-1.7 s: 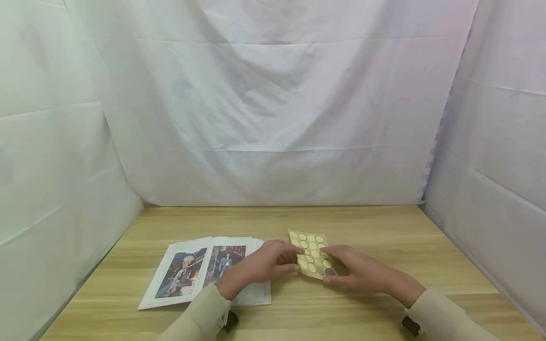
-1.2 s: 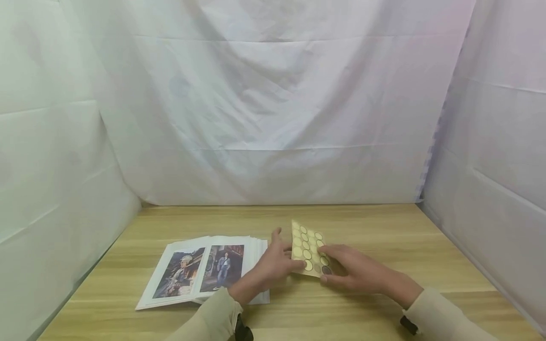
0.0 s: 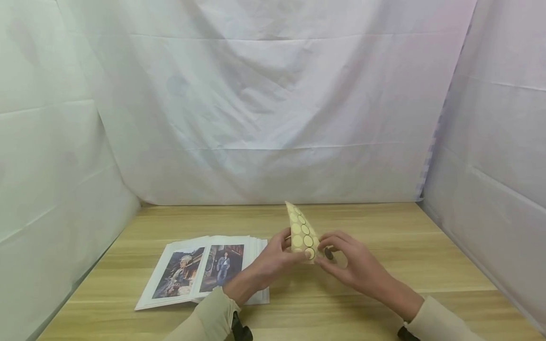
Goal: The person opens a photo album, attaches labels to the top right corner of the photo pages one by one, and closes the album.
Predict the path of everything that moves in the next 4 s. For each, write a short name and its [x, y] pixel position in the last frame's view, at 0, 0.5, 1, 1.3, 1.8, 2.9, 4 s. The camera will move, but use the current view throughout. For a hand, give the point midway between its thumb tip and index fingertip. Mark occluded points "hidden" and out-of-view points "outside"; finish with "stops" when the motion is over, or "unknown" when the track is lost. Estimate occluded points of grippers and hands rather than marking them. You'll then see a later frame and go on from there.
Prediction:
sheet of round gold stickers: [303, 236] [303, 235] [301, 233] [300, 234] [301, 235] [305, 236] [306, 250]
round dark sticker: [328, 254] [329, 256] hidden hidden hidden hidden [323, 270]
left hand: [307, 242] [308, 241] [309, 242] [308, 241] [308, 243] [306, 247] [300, 263]
right hand: [320, 260] [319, 260] [319, 260] [319, 260] [321, 258] [330, 250] [331, 249]

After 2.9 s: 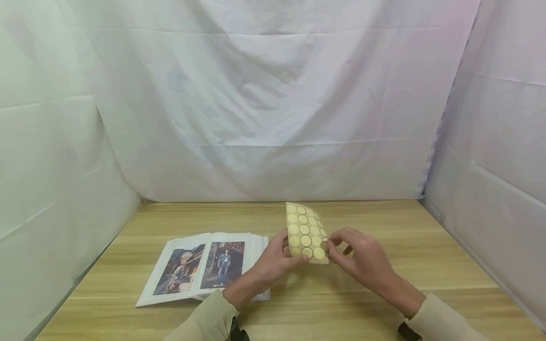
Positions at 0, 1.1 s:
sheet of round gold stickers: [306, 234] [307, 248]
left hand: [307, 245] [300, 260]

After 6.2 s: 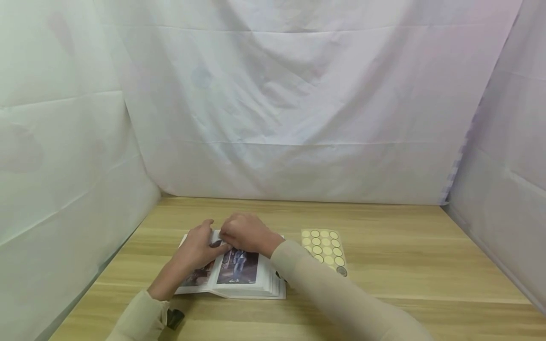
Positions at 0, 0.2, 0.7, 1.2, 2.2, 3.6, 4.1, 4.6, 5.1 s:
left hand: [219, 235] [220, 234] [219, 235] [220, 235] [238, 220] [304, 256] [306, 274] [310, 265] [315, 253]
right hand: [223, 239] [222, 239] [225, 240] [231, 233] [267, 221] [342, 251] [344, 259] [341, 262] [340, 251]

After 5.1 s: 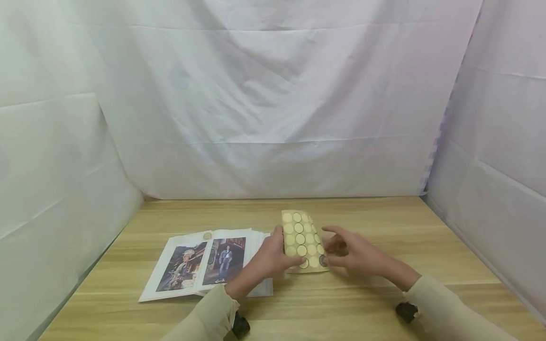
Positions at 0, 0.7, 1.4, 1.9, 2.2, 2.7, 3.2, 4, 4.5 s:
sheet of round gold stickers: [303, 242] [310, 232] [304, 229] [299, 227] [300, 227] [299, 227] [304, 229] [303, 231] [305, 249]
round dark sticker: [323, 260] [324, 256] [322, 252] [321, 254] [320, 256] [319, 254] [321, 254] [331, 245] [332, 245]
left hand: [300, 249] [310, 246] [310, 245] [312, 246] [313, 247] [312, 248] [311, 248] [310, 250] [310, 255]
right hand: [324, 246] [330, 244] [323, 258] [318, 261] [317, 261] [320, 260] [325, 259] [334, 251] [336, 250]

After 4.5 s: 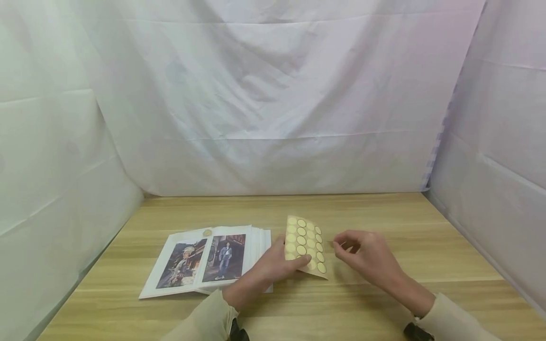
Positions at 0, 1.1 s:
round dark sticker: [332, 242] [317, 240]
left hand: [310, 253] [288, 257]
right hand: [336, 247] [322, 247]

